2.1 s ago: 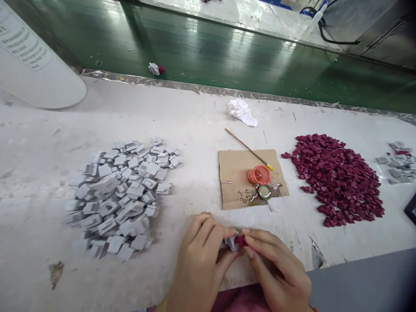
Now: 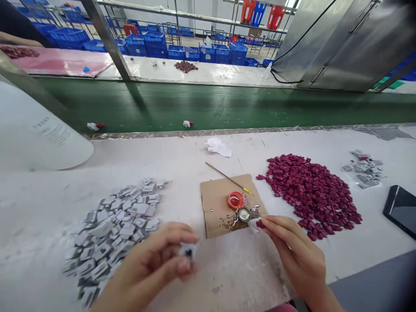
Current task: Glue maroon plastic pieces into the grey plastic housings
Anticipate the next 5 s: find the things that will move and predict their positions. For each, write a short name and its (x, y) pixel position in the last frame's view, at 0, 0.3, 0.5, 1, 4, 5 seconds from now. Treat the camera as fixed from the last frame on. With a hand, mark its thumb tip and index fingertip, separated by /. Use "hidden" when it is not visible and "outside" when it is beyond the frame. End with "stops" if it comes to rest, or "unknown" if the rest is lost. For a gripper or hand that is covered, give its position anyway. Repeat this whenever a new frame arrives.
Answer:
grey plastic housing: (188, 253) (223, 282) (224, 276) (222, 273) (184, 124) (184, 124)
maroon plastic piece: (260, 224) (247, 215) (246, 216) (248, 236) (189, 126) (189, 126)
maroon plastic piece: hidden hidden hidden hidden (255, 225) (230, 269)
left hand: (185, 256)/(197, 244) (229, 299)/(229, 271) (229, 283)/(229, 264) (227, 280)/(227, 268) unknown
right hand: (270, 230)/(261, 224) (255, 219)/(245, 214) (255, 220)/(242, 216) (256, 242)/(250, 236) (265, 231)/(258, 221) (242, 278)/(236, 271)

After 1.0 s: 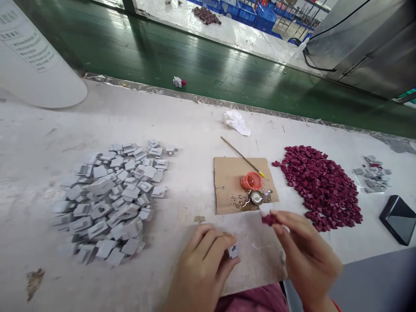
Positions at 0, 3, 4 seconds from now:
grey plastic housing: (233, 250) (214, 77) (214, 77)
maroon plastic piece: (268, 219) (219, 81) (219, 81)
maroon plastic piece: hidden (274, 210) (241, 247)
right hand: (272, 226)/(272, 221) (283, 217)/(281, 206) (251, 256)/(250, 251)

